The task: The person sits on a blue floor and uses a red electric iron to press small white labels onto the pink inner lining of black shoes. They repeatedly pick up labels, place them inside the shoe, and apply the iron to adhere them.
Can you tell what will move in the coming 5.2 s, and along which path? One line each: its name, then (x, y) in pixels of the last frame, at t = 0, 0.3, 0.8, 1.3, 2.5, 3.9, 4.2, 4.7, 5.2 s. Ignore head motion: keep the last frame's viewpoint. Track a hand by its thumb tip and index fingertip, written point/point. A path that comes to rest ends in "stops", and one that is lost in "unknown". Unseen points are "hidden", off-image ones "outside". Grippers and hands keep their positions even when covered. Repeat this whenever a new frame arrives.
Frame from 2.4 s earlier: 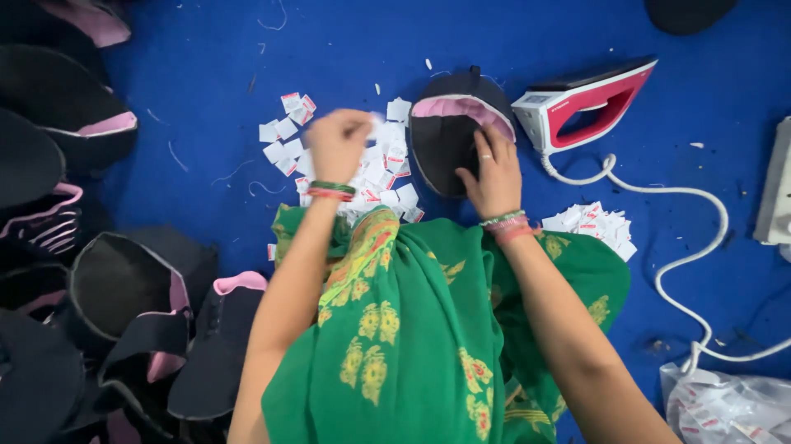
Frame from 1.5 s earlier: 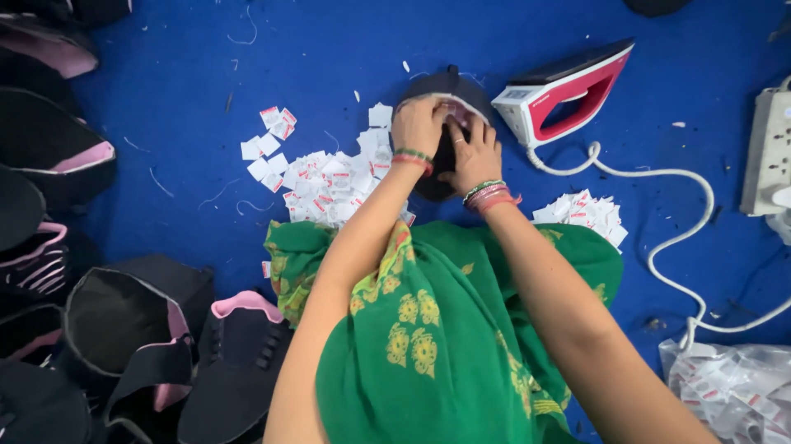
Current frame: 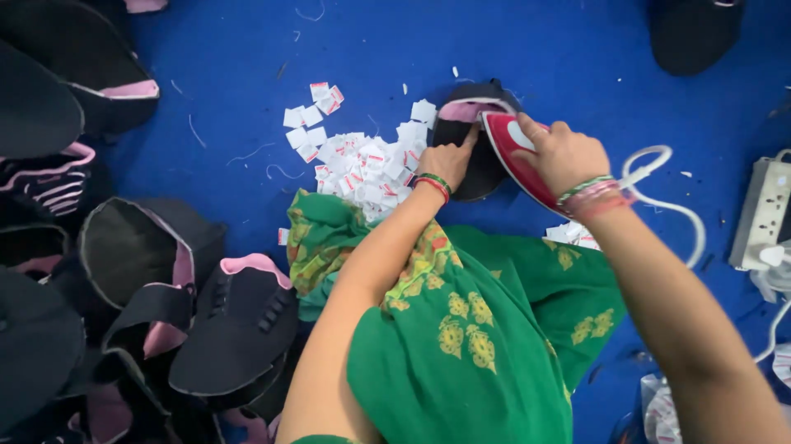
red and white electric iron: (534, 160) (531, 141) (535, 151) (524, 155) (542, 145) (534, 150) (604, 186) (614, 118) (610, 148)
black shoe upper with pink lining: (473, 138) (489, 128) (475, 128) (481, 140) (491, 123) (480, 118) (490, 105) hidden hidden
black shoe upper with pink lining: (148, 253) (148, 253) (148, 253) (148, 253) (148, 253) (148, 253) (148, 253) (148, 253) (252, 143)
left hand: (456, 154)/(476, 117) (463, 147)/(477, 115) (447, 159)/(461, 127) (451, 152)/(461, 136) (455, 124)/(482, 81) (451, 117)/(474, 77) (496, 18)/(502, 5) (226, 72)/(214, 44) (307, 125)/(270, 72)
right hand: (514, 157)/(517, 117) (498, 132)/(509, 100) (511, 141)/(508, 110) (490, 141)/(500, 108) (509, 130)/(520, 98) (515, 123)/(529, 107) (598, 150)/(621, 129) (661, 103)/(634, 94) (580, 173)/(615, 143)

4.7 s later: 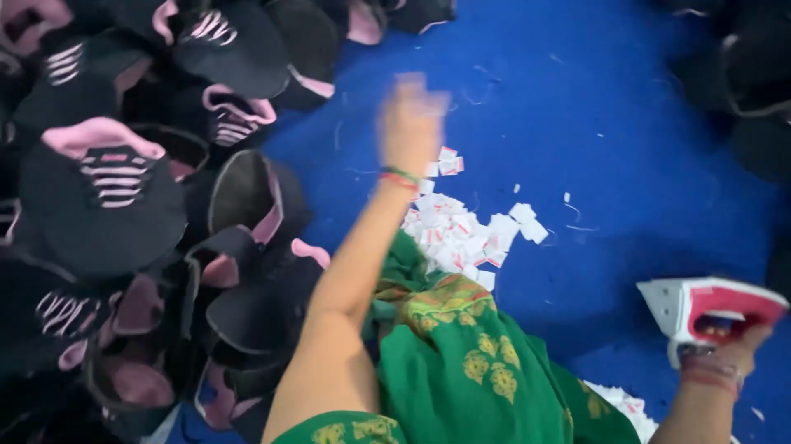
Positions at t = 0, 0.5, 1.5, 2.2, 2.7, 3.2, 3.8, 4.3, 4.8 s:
red and white electric iron: (711, 314) (702, 331) (696, 313) stops
black shoe upper with pink lining: (257, 203) (419, 169) (574, 276) (600, 291) (615, 277) (583, 274) stops
small white label: hidden hidden hidden outside (615, 326) (572, 277) (586, 256) (589, 259) (585, 254)
left hand: (436, 119)/(442, 100) (471, 176)/(471, 131) (544, 286)/(557, 244) (552, 290)/(568, 279) (604, 326)/(610, 320) (570, 264)/(576, 266) (589, 246)/(590, 247) (589, 247)/(592, 248) (572, 256)/(581, 250)
right hand: (769, 322)/(741, 301) (665, 336)/(712, 325) (627, 346)/(640, 342) outside (608, 341)/(607, 338) (555, 290)/(598, 273) (550, 291)/(596, 269) (548, 291)/(592, 268) (550, 291)/(588, 260)

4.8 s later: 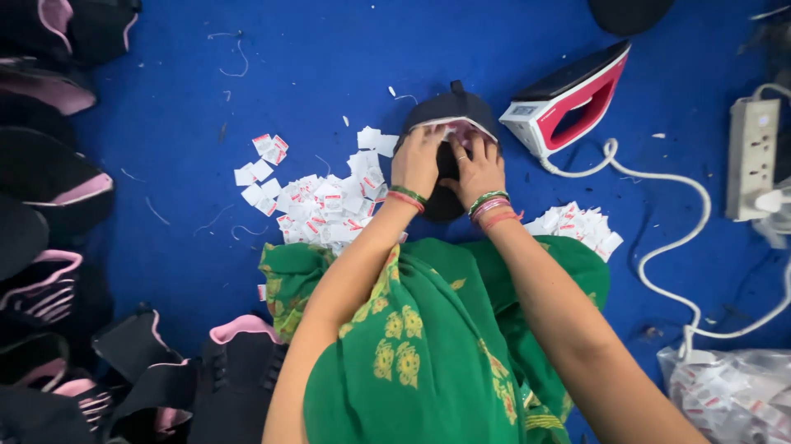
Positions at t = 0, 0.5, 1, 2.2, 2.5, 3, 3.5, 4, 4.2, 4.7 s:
red and white electric iron: (569, 104) (569, 104) (553, 127) (486, 154) (479, 158) (497, 151) (483, 163) (466, 150) (470, 151) (463, 154)
black shoe upper with pink lining: (451, 150) (447, 150) (447, 149) (439, 140) (448, 145) (443, 142) (444, 142) (438, 139) stops
left hand: (436, 142)/(440, 130) (432, 157)/(435, 131) (429, 154)/(435, 129) (416, 157)/(414, 130) (417, 163)/(416, 120) (404, 153)/(416, 116) (400, 151)/(417, 115) (402, 149)/(417, 119) (404, 144)/(422, 116) (404, 142)/(412, 121)
right hand: (445, 185)/(452, 134) (585, 123)/(600, 120) (546, 102)/(555, 72) (462, 149)/(474, 115) (454, 153)/(458, 117) (463, 168)/(465, 134) (457, 164)/(458, 129) (440, 136)/(455, 103) (445, 139)/(460, 104) (440, 141)/(458, 111)

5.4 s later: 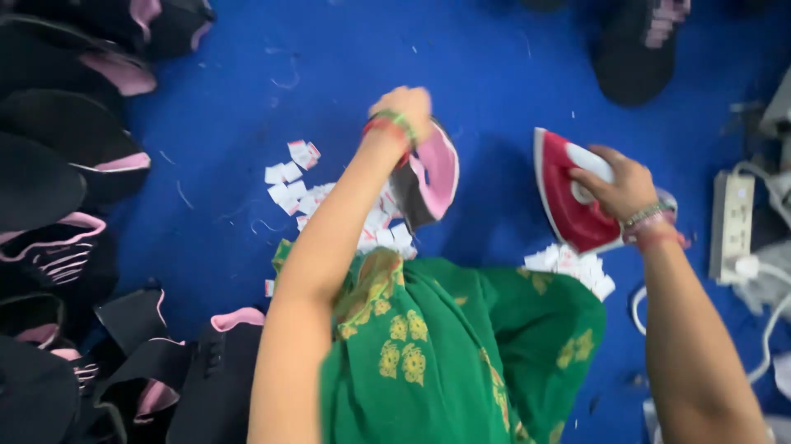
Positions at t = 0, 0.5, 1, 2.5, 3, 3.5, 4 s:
red and white electric iron: (581, 191) (576, 138) (552, 142) (581, 140) stops
black shoe upper with pink lining: (131, 321) (131, 321) (132, 141) (462, 174) (467, 153) stops
left hand: (433, 112)/(432, 100) (257, 103)/(232, 81) (202, 146)/(105, 121) (441, 182)/(453, 179) (453, 143)/(462, 139) (459, 128)/(463, 128) (456, 134)/(461, 127)
right hand: (563, 174)/(580, 148) (611, 116)/(602, 125) (553, 145)/(585, 123) (451, 213)/(469, 169) (456, 192)/(469, 143) stops

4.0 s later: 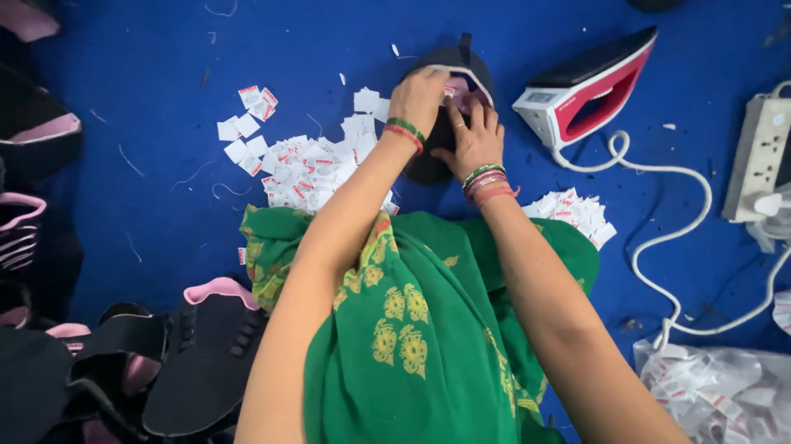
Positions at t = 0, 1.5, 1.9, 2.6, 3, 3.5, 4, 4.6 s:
red and white electric iron: (587, 95) (592, 77) (580, 68) (474, 124) (491, 118) (473, 119) (463, 131) (467, 119)
left hand: (437, 86)/(444, 77) (429, 120)/(434, 86) (430, 118)/(435, 86) (430, 116)/(432, 90) (427, 114)/(426, 86) (425, 120)/(426, 100) (417, 136)/(418, 93) (414, 132)/(413, 82)
right hand: (436, 155)/(449, 97) (610, 90)/(642, 77) (602, 62)/(638, 47) (458, 125)/(469, 85) (451, 115)/(463, 74) (443, 110)/(456, 70) (445, 108)/(463, 73) (440, 109)/(454, 68)

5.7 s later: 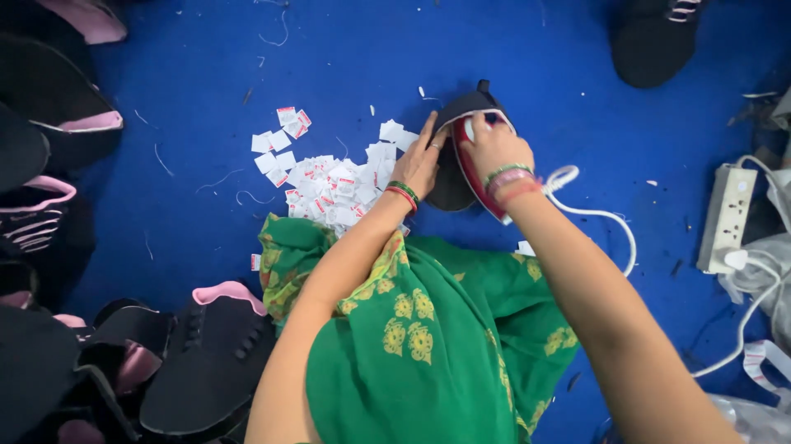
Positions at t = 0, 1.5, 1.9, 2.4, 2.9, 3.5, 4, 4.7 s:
red and white electric iron: (488, 164) (598, 195) (615, 178) stops
black shoe upper with pink lining: (466, 144) (542, 54) hidden hidden hidden hidden hidden hidden
black shoe upper with pink lining and laces: (35, 220) (35, 220) (35, 220) (22, 225) (419, 169) (508, 150) (539, 221) (527, 224)
left hand: (430, 168)/(447, 124) (506, 39)/(517, 23) (349, 45)/(330, 42) (87, 204)/(56, 182) (353, 97)/(369, 105) (454, 197)/(461, 151) (450, 187)/(451, 175) (464, 220)/(456, 216)
right hand: (462, 147)/(478, 118) (640, 190)/(651, 187) (572, 166)/(573, 161) (541, 175)/(541, 174) (473, 195)/(451, 180) (495, 183)/(493, 168) (540, 203)/(528, 192) (555, 224)/(552, 235)

